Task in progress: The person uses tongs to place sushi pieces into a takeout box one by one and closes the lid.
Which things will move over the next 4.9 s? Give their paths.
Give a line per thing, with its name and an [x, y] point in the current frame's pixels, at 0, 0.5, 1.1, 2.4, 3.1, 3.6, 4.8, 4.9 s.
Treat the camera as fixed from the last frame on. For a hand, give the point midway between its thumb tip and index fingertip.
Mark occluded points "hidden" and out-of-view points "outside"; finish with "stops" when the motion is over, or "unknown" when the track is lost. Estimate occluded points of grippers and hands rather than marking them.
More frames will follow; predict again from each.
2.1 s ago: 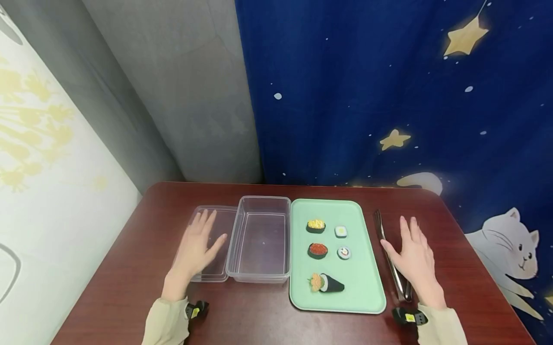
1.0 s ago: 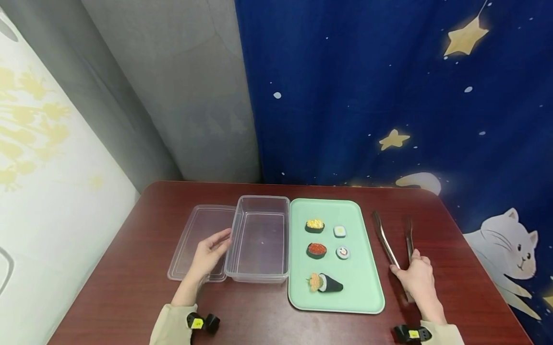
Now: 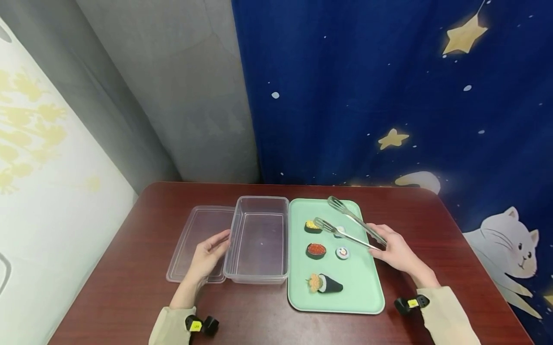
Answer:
metal tongs: [353, 226] [343, 231] [339, 232] [326, 208] [290, 207] [278, 210] [272, 215] [271, 215]
yellow-topped gunkan sushi: [312, 227] [312, 227] [314, 225] [298, 201] [263, 206] [253, 211] [251, 218] [252, 219]
right hand: [364, 238] [353, 239] [352, 240] [339, 214] [302, 211] [291, 211] [285, 213] [285, 213]

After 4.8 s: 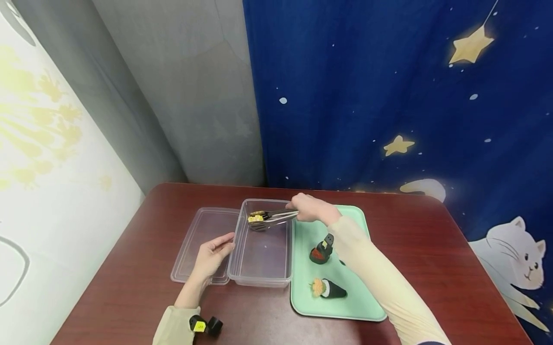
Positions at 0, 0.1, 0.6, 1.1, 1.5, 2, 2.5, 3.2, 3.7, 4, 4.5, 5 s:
metal tongs: [276, 218] [276, 218] [279, 214] [298, 207] [326, 211] [354, 223] [364, 237] [364, 250] [359, 258] [356, 258] [356, 254] [356, 249]
right hand: [290, 216] [289, 216] [292, 211] [312, 209] [338, 216] [368, 233] [379, 249] [377, 266] [366, 276] [361, 274] [361, 270] [361, 264]

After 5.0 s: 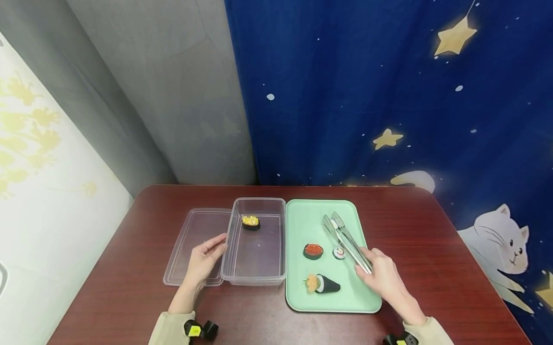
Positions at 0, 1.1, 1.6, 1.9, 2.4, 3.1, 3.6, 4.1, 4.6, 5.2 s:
metal tongs: [348, 243] [313, 212] [294, 214] [291, 213] [286, 215] [281, 215] [280, 215] [283, 212] [305, 211] [333, 225]
square maki with green center: [334, 224] [292, 197] [271, 206] [269, 212] [269, 219] [269, 220] [268, 222] stops
right hand: [353, 258] [319, 227] [303, 223] [301, 218] [297, 214] [292, 213] [291, 213] [293, 210] [317, 214] [347, 234]

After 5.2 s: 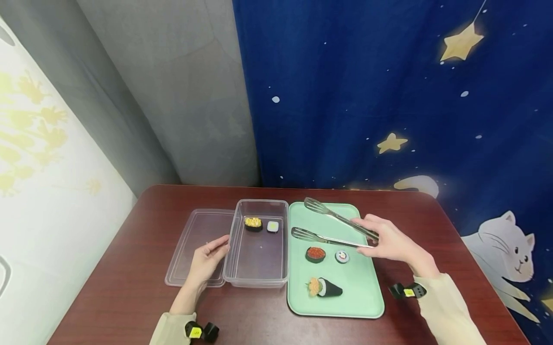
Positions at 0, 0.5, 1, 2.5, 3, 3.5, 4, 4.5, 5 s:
metal tongs: [336, 228] [346, 246] [347, 260] [346, 257] [344, 236] [326, 223] [303, 220] [283, 226] [277, 228]
red roe gunkan sushi: [315, 255] [315, 255] [315, 255] [319, 246] [315, 225] [297, 214] [273, 214] [255, 222] [251, 230]
right hand: [350, 237] [359, 256] [359, 269] [358, 267] [356, 247] [339, 233] [314, 228] [295, 232] [288, 233]

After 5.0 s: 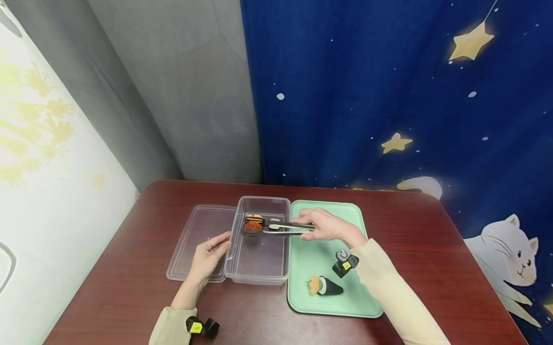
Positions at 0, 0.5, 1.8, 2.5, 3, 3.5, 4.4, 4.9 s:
metal tongs: [279, 226] [276, 230] [273, 234] [306, 223] [341, 236] [365, 255] [375, 272] [375, 272]
red roe gunkan sushi: [253, 227] [251, 232] [251, 240] stops
right hand: [290, 232] [287, 232] [285, 232] [319, 228] [355, 244] [377, 267] [387, 289] [387, 290]

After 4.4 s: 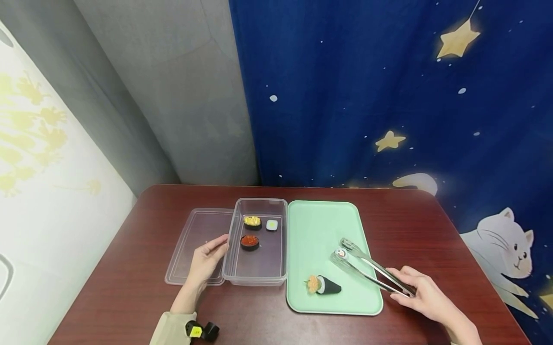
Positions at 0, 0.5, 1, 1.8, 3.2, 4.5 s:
metal tongs: [372, 269] [372, 269] [368, 267] [364, 256] [304, 227] [287, 230]
round white maki roll: [340, 254] [342, 253] [338, 252] [334, 240] [273, 221] [265, 236]
right hand: [384, 286] [384, 287] [381, 284] [376, 271] [316, 236] [298, 228]

